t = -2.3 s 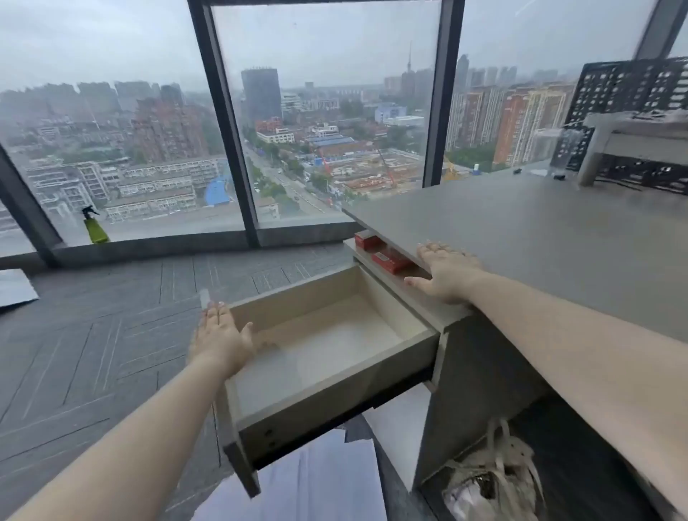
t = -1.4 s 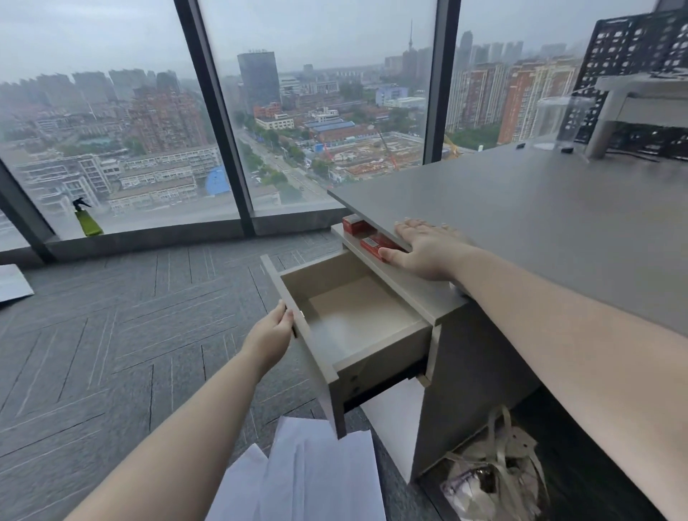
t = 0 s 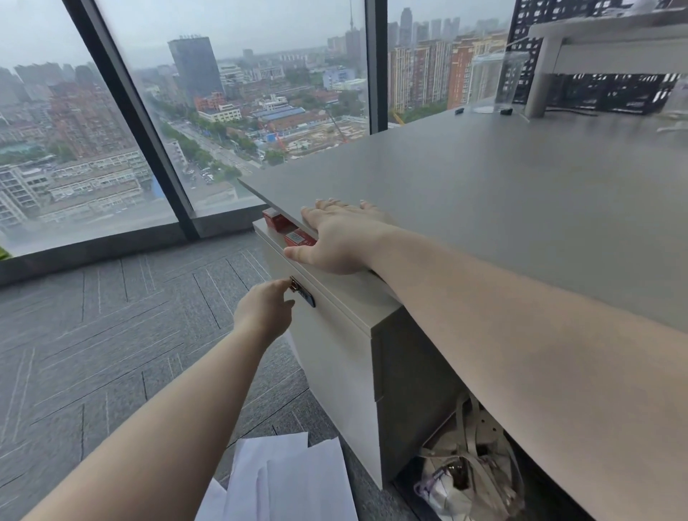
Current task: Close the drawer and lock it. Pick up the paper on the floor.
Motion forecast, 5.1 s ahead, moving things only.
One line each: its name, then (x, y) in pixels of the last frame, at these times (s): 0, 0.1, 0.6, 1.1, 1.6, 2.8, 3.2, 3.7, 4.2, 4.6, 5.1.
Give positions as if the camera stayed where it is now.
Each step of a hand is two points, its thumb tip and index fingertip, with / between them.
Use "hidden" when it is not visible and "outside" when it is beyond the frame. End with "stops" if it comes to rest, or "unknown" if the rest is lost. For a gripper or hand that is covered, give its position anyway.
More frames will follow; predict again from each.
stack of white paper sheets: (282, 489) (282, 489) (282, 489) (282, 489) (282, 489) (282, 489) (282, 489) outside outside (273, 515) outside
left hand: (290, 296)/(288, 275) (290, 291)/(289, 278) (283, 293)/(289, 292) (287, 284)/(291, 295) (289, 280)/(285, 294) outside outside outside outside outside outside
right hand: (285, 245)/(305, 204) (287, 245)/(305, 204) (284, 245)/(302, 208) (286, 249)/(302, 212) (289, 252)/(302, 210) (281, 494)/(287, 471) (320, 517)/(338, 487) outside/(352, 506) (322, 491)/(322, 492) (306, 491)/(302, 485) (290, 502)/(288, 502)

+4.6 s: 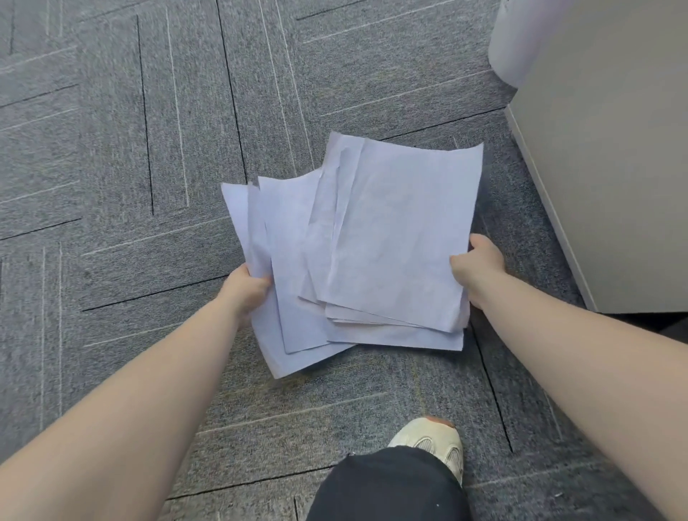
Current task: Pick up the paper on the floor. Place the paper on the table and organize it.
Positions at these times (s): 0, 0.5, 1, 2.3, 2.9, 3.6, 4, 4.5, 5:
stack of white paper sheets: (360, 252) (351, 252) (377, 113) hidden hidden hidden hidden hidden hidden
left hand: (283, 267)/(279, 265) (307, 236)/(298, 241) (318, 217)/(321, 209) unknown
right hand: (458, 257)/(452, 247) (425, 259)/(418, 257) (412, 200)/(438, 189) unknown

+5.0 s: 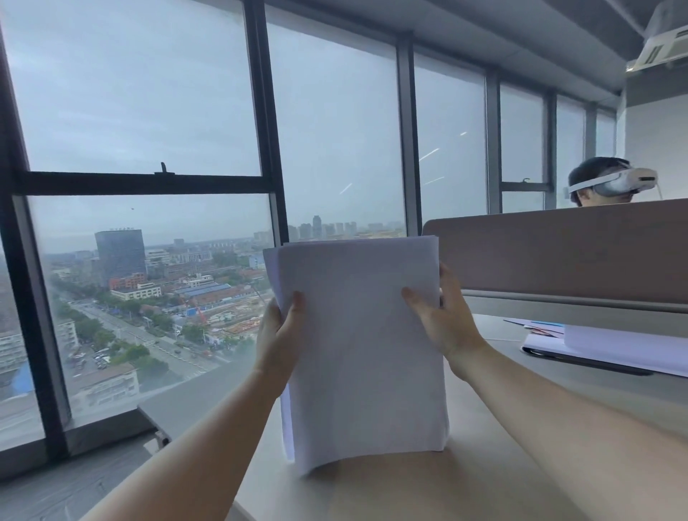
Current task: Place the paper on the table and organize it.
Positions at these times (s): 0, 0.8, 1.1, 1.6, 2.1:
stack of white paper sheets: (361, 350) (369, 354) (378, 351) (378, 351) (382, 378)
left hand: (299, 294)/(304, 299) (301, 312)/(299, 330) (318, 305)/(331, 321) (340, 351)/(339, 353) (320, 351)/(321, 358)
right hand: (403, 288)/(416, 261) (403, 301)/(405, 301) (406, 319)/(404, 313) (410, 358)/(408, 343) (418, 370)/(414, 364)

